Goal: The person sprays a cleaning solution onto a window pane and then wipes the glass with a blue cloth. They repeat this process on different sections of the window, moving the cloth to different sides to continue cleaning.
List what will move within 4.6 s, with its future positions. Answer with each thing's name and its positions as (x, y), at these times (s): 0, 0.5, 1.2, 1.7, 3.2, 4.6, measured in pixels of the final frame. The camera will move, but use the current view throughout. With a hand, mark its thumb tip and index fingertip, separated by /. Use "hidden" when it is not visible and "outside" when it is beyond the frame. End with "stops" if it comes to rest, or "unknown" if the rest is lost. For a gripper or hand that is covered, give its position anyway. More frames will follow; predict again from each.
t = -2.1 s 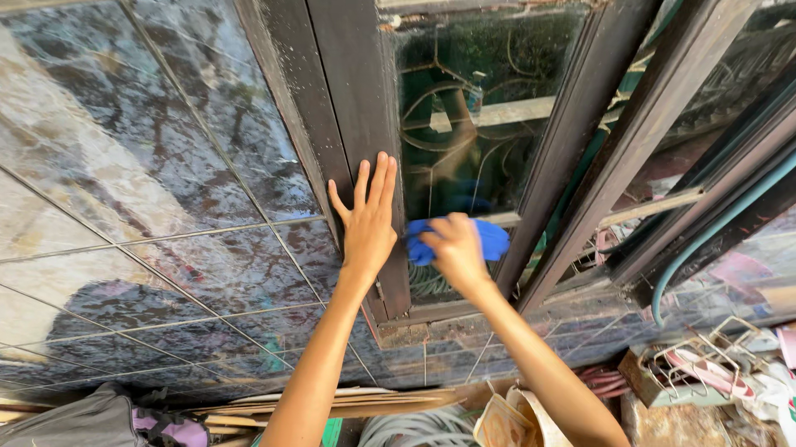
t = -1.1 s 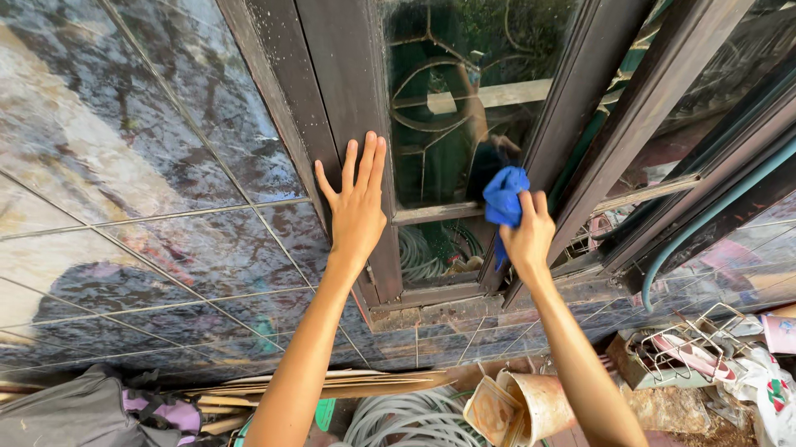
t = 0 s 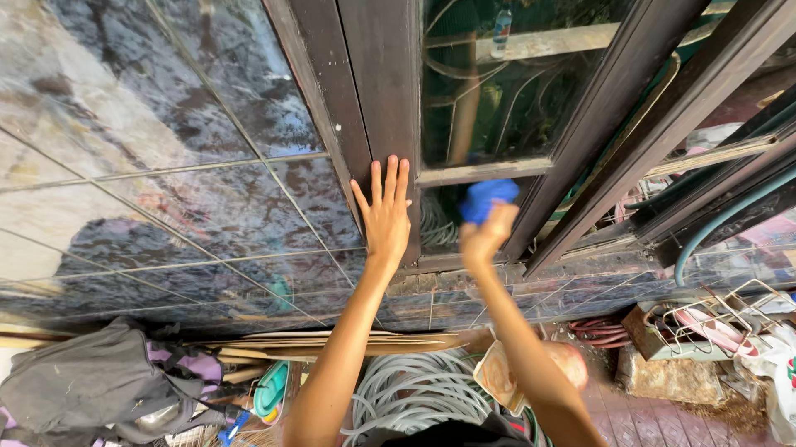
blue cleaning cloth: (489, 200) (517, 212) (418, 241) (466, 242) (489, 223) (551, 335)
left hand: (405, 201)/(405, 164) (405, 203)/(404, 164) (408, 202)/(402, 163) (413, 203)/(407, 164) (424, 273)/(413, 241) (521, 324)/(512, 316)
right hand: (476, 226)/(484, 206) (503, 228)/(514, 214) (433, 252)/(436, 241) (461, 256)/(468, 245) (502, 208)/(522, 197) (549, 331)/(542, 308)

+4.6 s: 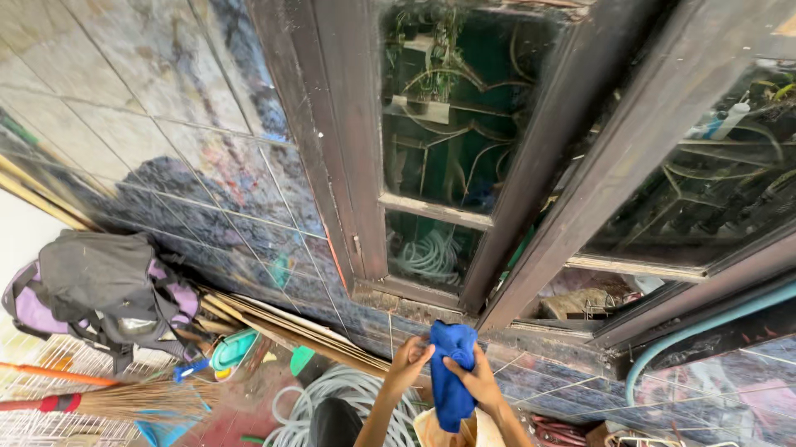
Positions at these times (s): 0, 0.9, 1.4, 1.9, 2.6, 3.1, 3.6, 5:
blue cleaning cloth: (451, 372) outside hidden hidden outside outside outside outside
left hand: (432, 352)/(430, 345) outside outside outside outside outside outside outside
right hand: (447, 365)/(454, 345) outside unknown

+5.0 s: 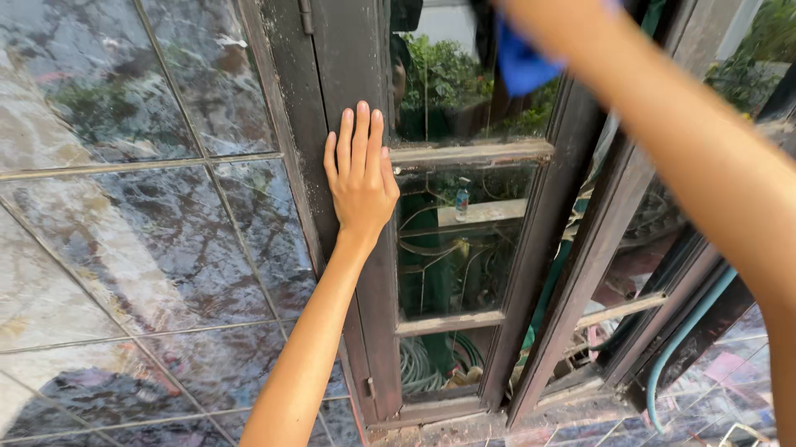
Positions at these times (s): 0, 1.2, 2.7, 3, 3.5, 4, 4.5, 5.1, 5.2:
blue cleaning cloth: (535, 52) (542, 86) outside outside outside outside outside outside outside
dark wooden window sash with glass panes: (653, 236) (653, 236) outside outside outside outside outside outside outside
left hand: (380, 149)/(375, 113) (381, 151)/(381, 115) (713, 411)/(685, 412) outside outside outside outside outside outside
right hand: (533, 55)/outside (467, 65)/(459, 46) outside outside outside outside outside outside outside

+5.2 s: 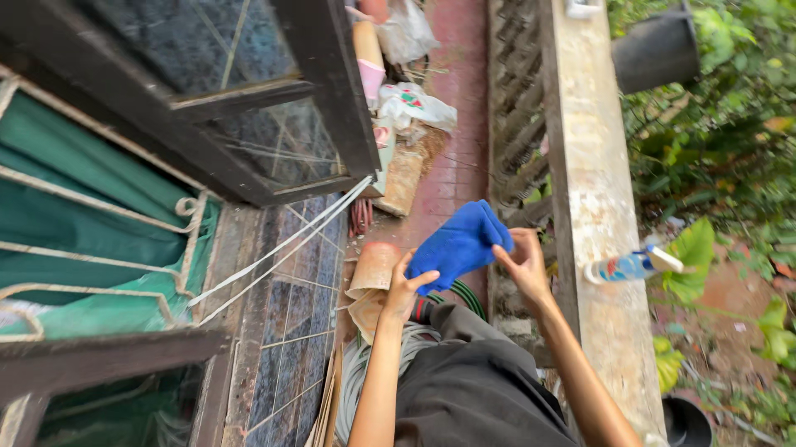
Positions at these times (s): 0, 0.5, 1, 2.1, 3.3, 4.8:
blue cleaning cloth: (458, 246) (455, 260) (389, 282) (331, 349) (319, 352) (334, 331)
spray bottle with blue label: (628, 267) (614, 259) (545, 270) (294, 312) (317, 210) (335, 239)
left hand: (437, 275)/(430, 251) (442, 268)/(438, 249) (369, 283)/(374, 273) (340, 311)/(303, 288) (308, 317)/(295, 308) (295, 305)/(308, 298)
right hand: (499, 247)/(511, 234) (623, 250)/(656, 230) (553, 253)/(559, 241) (302, 271)/(306, 254) (317, 199)/(319, 179) (319, 216)/(314, 190)

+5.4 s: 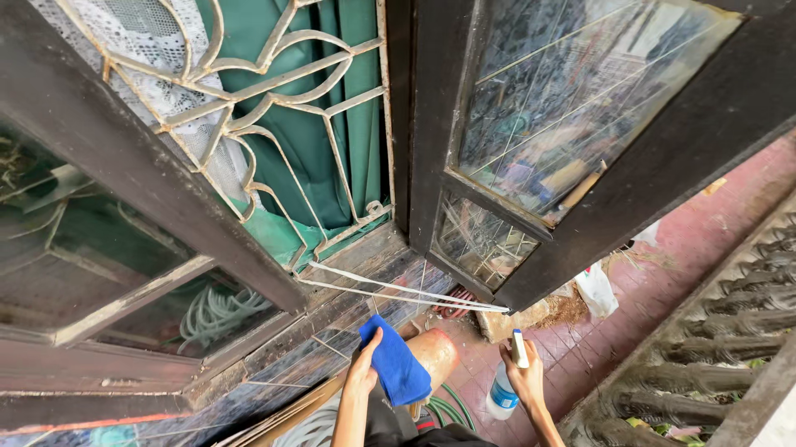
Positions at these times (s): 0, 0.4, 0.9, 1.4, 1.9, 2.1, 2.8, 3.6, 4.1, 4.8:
blue cleaning cloth: (397, 363) (398, 354) (380, 344) (363, 348) (361, 343) (366, 331) (384, 292) (376, 285) stops
spray bottle with blue label: (507, 380) (494, 365) (457, 313) (460, 298) (459, 301) (461, 294) (512, 192) (490, 191) (490, 226) (489, 252)
left hand: (379, 331)/(383, 328) (379, 323)/(385, 322) (370, 313)/(371, 307) (365, 321)/(368, 313) (365, 315)/(370, 310) (372, 305)/(376, 301) (394, 265)/(396, 261) (384, 256)/(388, 252) stops
right hand: (502, 349)/(510, 346) (491, 337)/(501, 336) (463, 288)/(473, 287) (479, 269)/(489, 270) (471, 269)/(480, 269) (468, 272)/(478, 269) (525, 142)/(540, 142) (499, 138)/(510, 131) (510, 180)/(520, 180) (492, 206)/(505, 201)

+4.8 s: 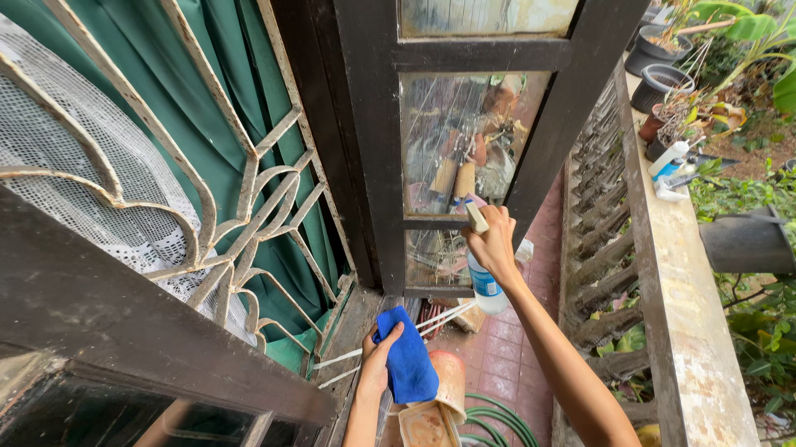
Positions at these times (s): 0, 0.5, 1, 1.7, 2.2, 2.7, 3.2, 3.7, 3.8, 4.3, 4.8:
blue cleaning cloth: (407, 356) (400, 304) (407, 275) (408, 277) (400, 308) (422, 391) (470, 399) (491, 391) (492, 389) (502, 364) (485, 362)
spray bottle with blue label: (485, 267) (524, 107) outside outside (564, 130) (553, 366) (724, 446) outside outside outside outside
left hand: (400, 326)/(400, 319) (391, 274)/(389, 267) (400, 240)/(395, 232) (401, 244)/(398, 237) (393, 277)/(389, 268) (405, 363)/(405, 358) (458, 372)/(457, 368) (475, 362)/(476, 360) (474, 359)/(476, 359) (485, 341)/(481, 334) (448, 332)/(449, 323)
right hand: (466, 231)/(474, 223) (488, 58)/(489, 30) outside outside (531, 66)/(543, 27) (557, 343)/(567, 349) (730, 430)/(759, 442) (777, 442)/outside (770, 443)/outside (744, 423)/outside (509, 387)/(496, 348)

